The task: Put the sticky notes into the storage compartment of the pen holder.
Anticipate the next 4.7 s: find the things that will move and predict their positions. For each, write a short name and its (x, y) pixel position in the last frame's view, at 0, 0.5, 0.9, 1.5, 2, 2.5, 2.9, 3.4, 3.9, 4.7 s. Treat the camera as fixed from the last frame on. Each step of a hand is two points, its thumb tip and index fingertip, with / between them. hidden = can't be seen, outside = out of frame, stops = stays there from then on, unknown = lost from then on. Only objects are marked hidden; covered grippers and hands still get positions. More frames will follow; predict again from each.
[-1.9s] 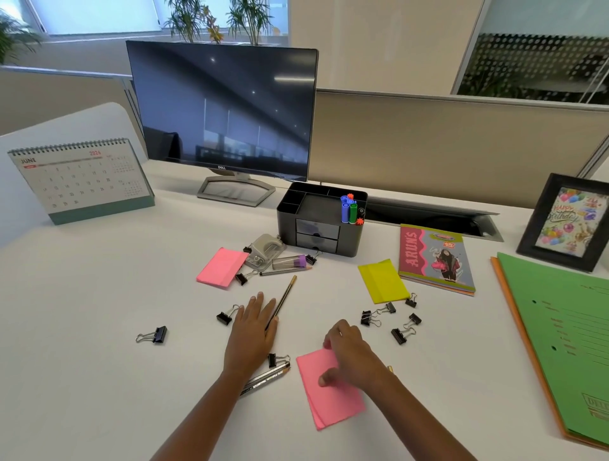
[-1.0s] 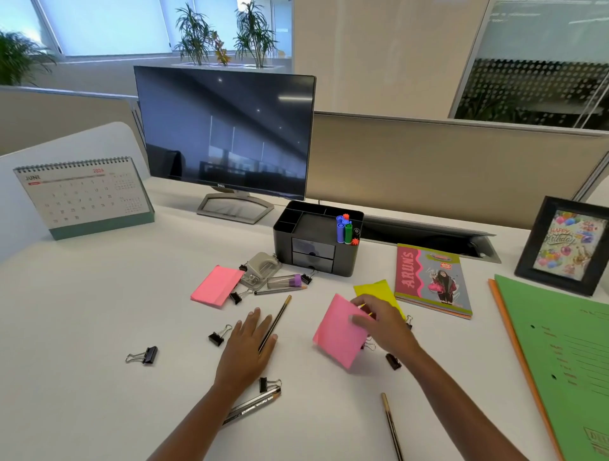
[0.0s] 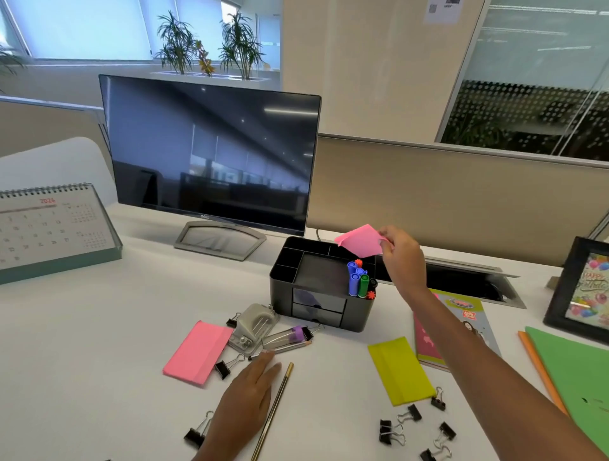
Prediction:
pink sticky note pad: (362, 240) (336, 253) stops
yellow sticky note pad: (401, 371) (401, 371) (400, 374) (398, 369) (410, 286) (359, 238) (352, 254) stops
pink sticky note pad: (198, 353) (198, 353) (198, 353) (198, 353) (198, 353) (198, 353) (198, 353) (198, 353) (197, 349) (227, 301)
left hand: (270, 371)/(280, 365) (273, 375)/(288, 373) (275, 377)/(287, 375) (275, 381)/(288, 378) (276, 376)/(286, 366) (278, 374)/(284, 353) (277, 373)/(283, 355) (269, 372)/(276, 353) (230, 348)/(199, 328) (217, 289)/(220, 301)
right hand: (386, 240)/(381, 234) (385, 259)/(377, 248) (392, 370)/(385, 327) (385, 360)/(387, 328) (416, 271)/(420, 269) (370, 225)/(371, 224) (373, 244)/(361, 243) (360, 340)/(364, 324) (329, 357)/(334, 376) (331, 353)/(332, 338)

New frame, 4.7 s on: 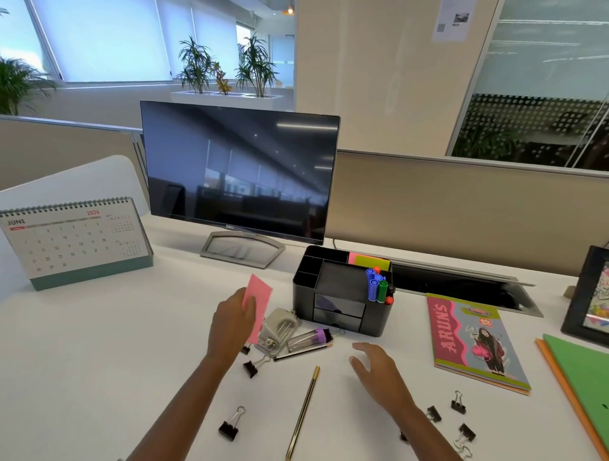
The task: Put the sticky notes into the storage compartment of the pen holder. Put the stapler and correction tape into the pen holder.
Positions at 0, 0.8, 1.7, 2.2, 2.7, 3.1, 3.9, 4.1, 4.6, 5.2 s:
pink sticky note pad: (256, 303) (360, 301) (376, 252) (368, 261) stops
grey stapler: (277, 331) (277, 331) (277, 331) (277, 331) (277, 331) (277, 331) (277, 330) (272, 332) (273, 334) (279, 299)
left hand: (247, 293)/(249, 304) (334, 301)/(339, 296) (294, 354)/(286, 331) (293, 351)/(284, 331) (291, 351)/(283, 332) (286, 359)/(286, 337) (266, 318)/(269, 316) (246, 315)/(250, 311) (228, 343)/(225, 343) (230, 337)/(228, 338)
right hand: (352, 355)/(352, 341) (376, 294)/(372, 289) (401, 253)/(393, 245) (397, 266)/(387, 256) (396, 280)/(379, 274) (307, 328)/(294, 323) (293, 343)/(286, 327) (296, 327)/(287, 315) (292, 313)/(277, 301) (292, 303)/(294, 297)

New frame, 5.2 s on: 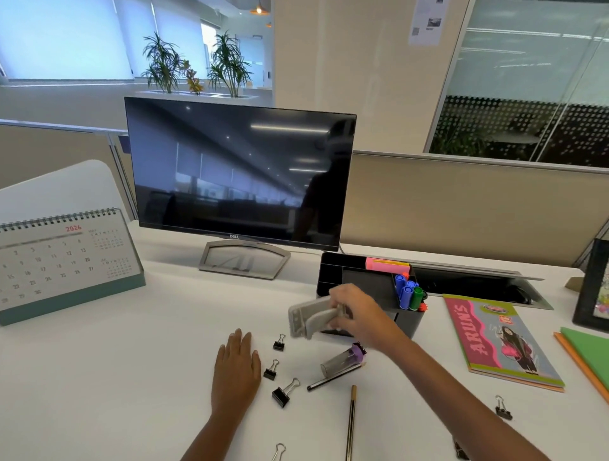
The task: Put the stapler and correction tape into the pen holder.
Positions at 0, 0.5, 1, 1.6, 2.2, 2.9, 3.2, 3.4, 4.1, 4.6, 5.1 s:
grey stapler: (313, 317) (355, 242) (345, 253) (344, 254) (335, 259) (344, 259) stops
clear correction tape with purple cap: (343, 361) (343, 361) (343, 361) (343, 361) (343, 361) (336, 359) (336, 336) (337, 282) (332, 276) stops
left hand: (250, 361)/(244, 361) (249, 357)/(243, 356) (251, 357)/(244, 353) (249, 349)/(245, 353) (250, 355)/(245, 348) (255, 359)/(256, 350) (256, 358)/(260, 350) (256, 357)/(259, 349) stops
right hand: (324, 320)/(327, 312) (361, 248)/(357, 239) (353, 253)/(343, 248) (347, 255)/(336, 254) (357, 265)/(327, 250) (353, 349)/(338, 335) (349, 336)/(337, 319) (349, 289)/(345, 272) (338, 273)/(329, 264) (363, 329)/(350, 325) (360, 373)/(358, 371)

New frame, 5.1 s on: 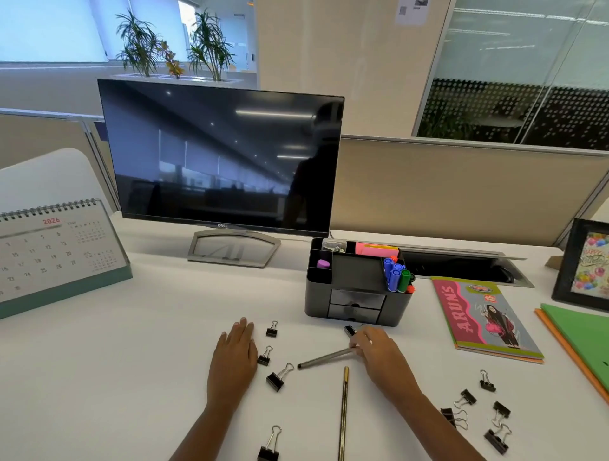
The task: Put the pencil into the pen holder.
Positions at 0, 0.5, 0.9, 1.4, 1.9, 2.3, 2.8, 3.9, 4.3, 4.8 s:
short silver pencil: (328, 358) (350, 261) (331, 281) hidden hidden hidden hidden hidden hidden hidden
black and gold pencil: (344, 414) (344, 414) (344, 414) (344, 414) (341, 421) (339, 402) (343, 259) hidden hidden hidden
left hand: (247, 345)/(248, 340) (247, 346)/(249, 342) (248, 343)/(248, 337) (247, 352)/(244, 337) (245, 375)/(243, 348) (248, 385)/(243, 357) (246, 383)/(244, 372) (245, 381)/(243, 360) stops
right hand: (352, 355)/(349, 354) (377, 253)/(373, 254) (345, 281)/(338, 275) (348, 348)/(332, 346) (345, 445)/(330, 448) (344, 402)/(338, 399) (353, 259)/(356, 251) outside outside outside/(364, 451)

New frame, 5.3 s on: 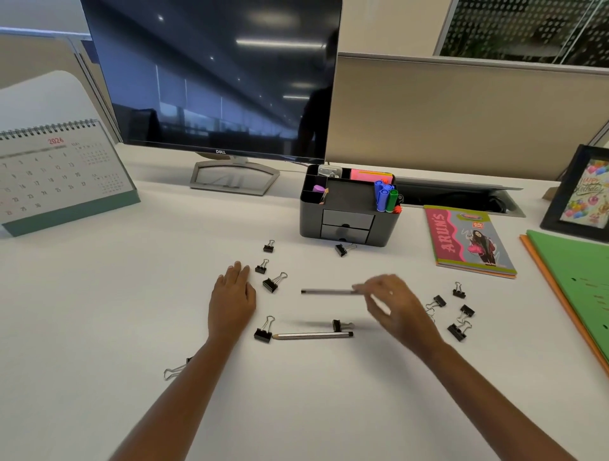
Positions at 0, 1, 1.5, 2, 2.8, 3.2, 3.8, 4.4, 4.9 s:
silver striped pencil: (332, 292) (320, 184) (314, 195) hidden hidden hidden hidden hidden hidden
silver striped pencil: (313, 336) (313, 336) (313, 336) (295, 335) (328, 187) (324, 190) hidden hidden hidden
left hand: (245, 284)/(244, 277) (248, 283)/(246, 274) (249, 283)/(247, 273) (251, 283)/(247, 268) (249, 283)/(246, 259) (249, 282)/(246, 258) (250, 283)/(246, 260) (286, 294)/(282, 282) (324, 333)/(313, 322)
right hand: (369, 292)/(355, 282) (361, 182)/(348, 186) (337, 203)/(323, 194) (286, 342)/(287, 328) (331, 179)/(335, 173) (325, 183)/(331, 179) (356, 250)/(350, 246) (361, 319)/(354, 312) (428, 353)/(416, 342)

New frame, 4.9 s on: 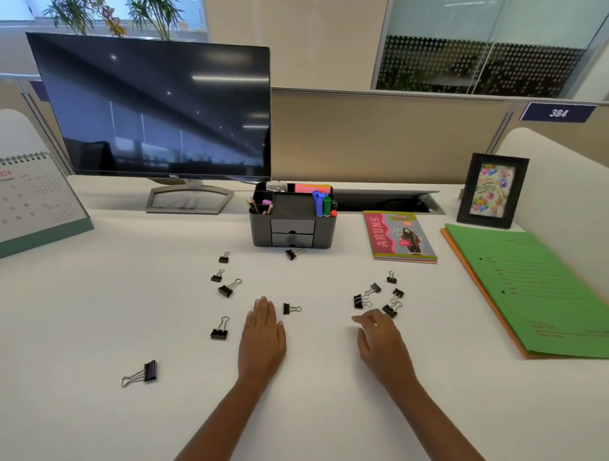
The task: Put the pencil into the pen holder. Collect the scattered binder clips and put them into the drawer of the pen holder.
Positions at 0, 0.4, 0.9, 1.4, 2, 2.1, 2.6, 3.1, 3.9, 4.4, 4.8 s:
black and gold pencil: (399, 353) (399, 349) (379, 303) (320, 267) (280, 185) (273, 190) (265, 198) hidden hidden hidden hidden
left hand: (275, 326)/(268, 321) (275, 325)/(267, 316) (277, 328)/(272, 324) (273, 311)/(270, 307) (273, 299)/(273, 293) (273, 296)/(274, 290) (274, 298)/(273, 290) (274, 297)/(272, 288) (286, 234)/(293, 231) (275, 230)/(288, 231) (274, 240)/(287, 239)
right hand: (364, 330)/(356, 323) (397, 368)/(394, 343) (375, 303)/(373, 304) (324, 266)/(324, 252) (299, 187)/(288, 186) (291, 186)/(282, 186) (278, 193)/(267, 194) (305, 250)/(301, 258) (314, 287)/(309, 282) stops

